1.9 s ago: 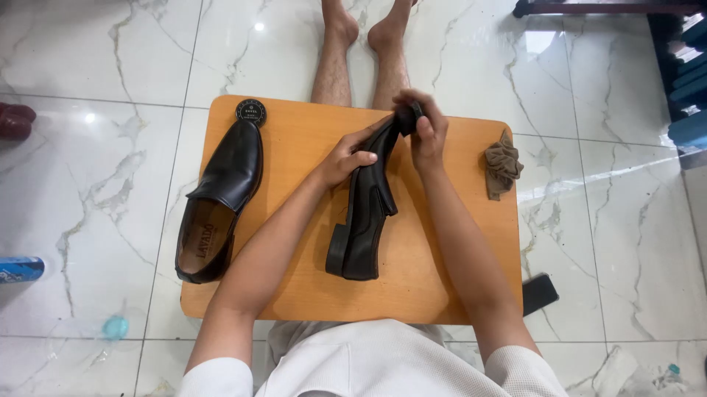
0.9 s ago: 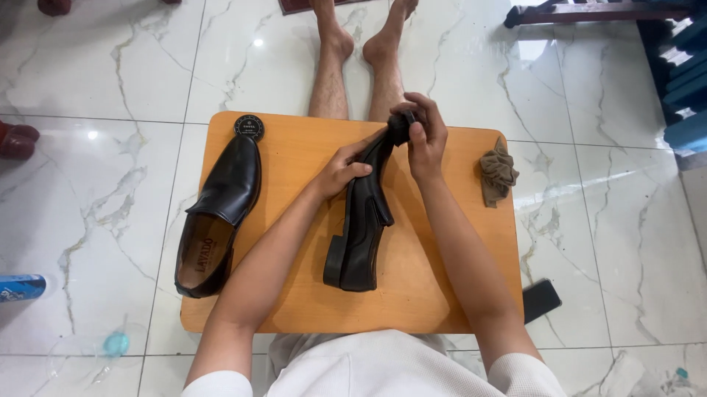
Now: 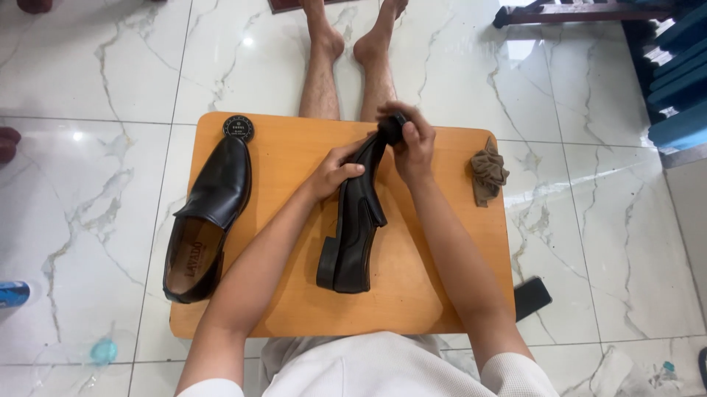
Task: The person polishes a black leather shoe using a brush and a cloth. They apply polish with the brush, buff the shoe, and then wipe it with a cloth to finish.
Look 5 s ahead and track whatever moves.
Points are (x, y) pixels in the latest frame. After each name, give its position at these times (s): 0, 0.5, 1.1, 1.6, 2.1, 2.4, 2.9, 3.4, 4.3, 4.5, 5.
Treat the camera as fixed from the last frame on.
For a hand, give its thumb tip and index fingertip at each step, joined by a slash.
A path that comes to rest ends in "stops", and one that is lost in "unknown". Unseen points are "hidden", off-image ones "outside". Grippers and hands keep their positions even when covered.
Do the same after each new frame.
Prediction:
left hand: (362, 166)/(376, 137) (361, 162)/(375, 152) (366, 163)/(379, 153) (365, 163)/(376, 150) (366, 164)/(378, 154) (364, 162)/(376, 153) (365, 161)/(376, 128) (366, 164)/(371, 123) (364, 161)/(361, 120) stops
right hand: (410, 122)/(389, 101) (424, 108)/(392, 94) (393, 120)/(386, 102) (401, 115)/(388, 96) (399, 115)/(387, 98) (398, 118)/(385, 97) (391, 120)/(381, 107) (392, 118)/(377, 116) (403, 122)/(388, 100) (390, 125)/(381, 109) (390, 123)/(381, 115)

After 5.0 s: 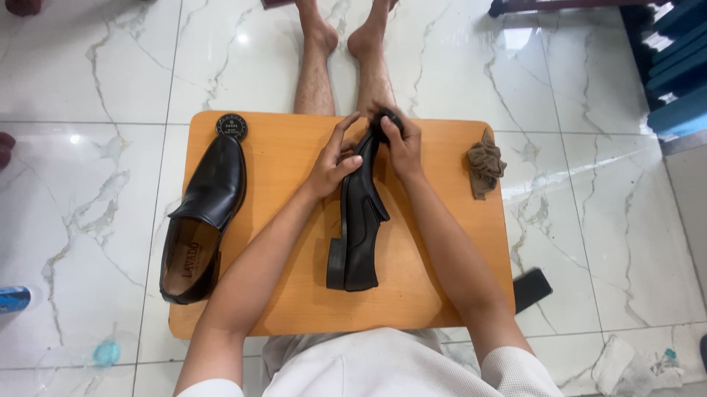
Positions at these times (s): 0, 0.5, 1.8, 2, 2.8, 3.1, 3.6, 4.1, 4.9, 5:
black leather loafer: (359, 214) (361, 210) (361, 212) (362, 213) (361, 213) (361, 213) (359, 213) (331, 211) (326, 220) (326, 219)
black shoe brush: (384, 124) (389, 120) (388, 122) (389, 124) (387, 124) (389, 123) (389, 123) (367, 133) (352, 167) (341, 190)
left hand: (361, 158)/(357, 115) (361, 153)/(367, 134) (364, 156)/(369, 137) (365, 157)/(370, 137) (365, 157)/(370, 138) (365, 158)/(370, 138) (365, 156)/(371, 136) (344, 145)/(356, 133) (347, 138)/(366, 137) (354, 136)/(372, 136)
right hand: (385, 118)/(376, 110) (394, 112)/(386, 84) (402, 112)/(382, 95) (397, 112)/(382, 100) (394, 114)/(382, 99) (397, 113)/(384, 98) (397, 113)/(384, 95) (354, 146)/(351, 110) (323, 190)/(339, 148) (312, 211)/(329, 171)

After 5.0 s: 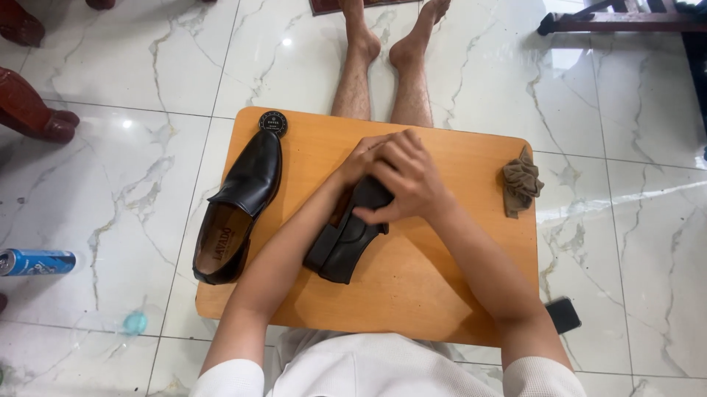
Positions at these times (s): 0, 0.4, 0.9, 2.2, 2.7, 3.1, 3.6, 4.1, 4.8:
black leather loafer: (352, 218) (355, 216) (355, 215) (358, 217) (355, 215) (358, 216) (358, 211) (358, 212) (367, 206)
black shoe brush: (374, 190) (388, 179) (388, 177) (391, 171) (372, 196) (374, 198) (365, 208) (365, 214) (353, 250)
left hand: (388, 142)/(406, 144) (388, 146)/(407, 142) (390, 143)/(409, 144) (390, 145)/(408, 142) (393, 142)/(414, 139) (396, 139)/(418, 136) (396, 143)/(419, 135) (396, 144)/(419, 136) (400, 147)/(419, 143)
right hand: (345, 206)/(366, 171) (356, 196)/(380, 161) (357, 196)/(380, 164) (361, 188)/(387, 157) (339, 221)/(362, 181) (342, 221)/(368, 185) (334, 235)/(357, 195) (335, 237)/(361, 201) (331, 275)/(345, 239)

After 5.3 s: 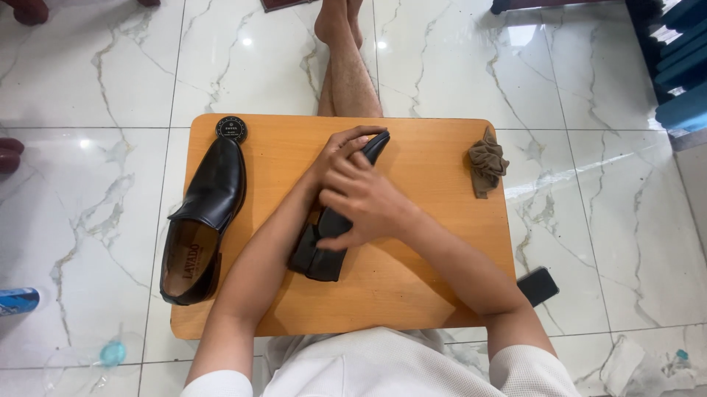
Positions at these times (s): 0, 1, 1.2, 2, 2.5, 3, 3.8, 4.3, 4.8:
black leather loafer: (337, 207) (346, 202) (342, 208) (341, 206) (342, 198) (336, 189) stops
black shoe brush: (338, 214) (321, 270) (340, 214) (339, 212) (345, 188) (354, 161) (352, 150) (352, 134) (369, 120)
left hand: (366, 140)/(386, 127) (365, 138)/(384, 127) (366, 139)/(386, 125) (362, 147)/(380, 124) (351, 134)/(365, 107) (320, 123)/(337, 100) (315, 125)/(339, 100) (322, 121)/(339, 106) (340, 119)/(346, 125)
right hand: (314, 246)/(332, 203) (299, 298)/(304, 258) (314, 245)/(334, 202) (312, 237)/(336, 196) (319, 211)/(340, 175) (371, 157)/(366, 159) (354, 159)/(371, 160) (353, 154)/(371, 152) (363, 134)/(382, 101)

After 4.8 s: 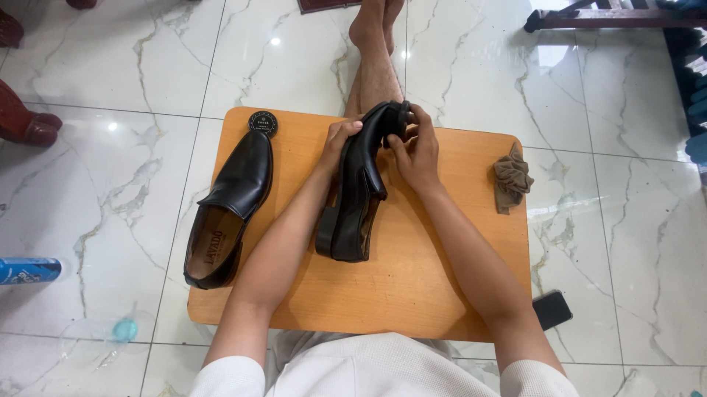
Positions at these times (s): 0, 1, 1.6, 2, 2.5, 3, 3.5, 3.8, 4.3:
black leather loafer: (356, 185) (355, 174) (356, 170) (357, 169) (359, 168) (359, 169) (358, 173) (357, 175) (360, 181)
black shoe brush: (395, 121) (399, 127) (382, 138) (380, 135) (386, 134) (388, 131) (393, 130) (398, 122) (399, 124)
left hand: (366, 119)/(370, 126) (354, 118)/(359, 121) (356, 120)/(360, 113) (348, 125)/(355, 114) (350, 126)/(356, 109) (351, 126)/(358, 110) (357, 132)/(366, 111) (365, 133)/(370, 118) (359, 121)/(373, 115)
right hand: (388, 135)/(409, 104) (386, 139)/(408, 103) (370, 150)/(382, 111) (382, 153)/(387, 118) (384, 150)/(391, 111) (384, 147)/(394, 109) (384, 147)/(398, 108) (389, 136)/(405, 99) (386, 139)/(404, 99)

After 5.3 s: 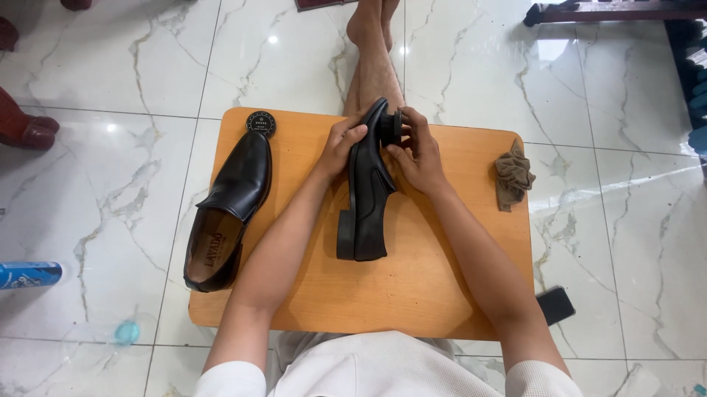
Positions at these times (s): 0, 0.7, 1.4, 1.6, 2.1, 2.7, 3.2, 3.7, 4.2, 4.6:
black leather loafer: (367, 185) (367, 181) (359, 181) (360, 180) (359, 179) (363, 180) (363, 180) (354, 185) stops
black shoe brush: (391, 128) (386, 151) (384, 163) (383, 157) (381, 150) (382, 142) (384, 139) (392, 128) (397, 130) (395, 134)
left hand: (367, 119)/(382, 120) (363, 121)/(374, 102) (348, 121)/(365, 98) (350, 118)/(364, 96) (351, 118)/(364, 98) (357, 120)/(368, 100) (357, 119)/(370, 99) (362, 124)/(366, 122) (370, 144)/(374, 126) (366, 144)/(371, 129)
right hand: (387, 143)/(402, 107) (401, 157)/(387, 126) (401, 166)/(398, 167) (395, 161)/(399, 167) (395, 157)/(399, 162) (394, 152)/(400, 159) (387, 150)/(398, 129) (383, 143)/(401, 105) (386, 146)/(406, 109) (382, 151)/(400, 111)

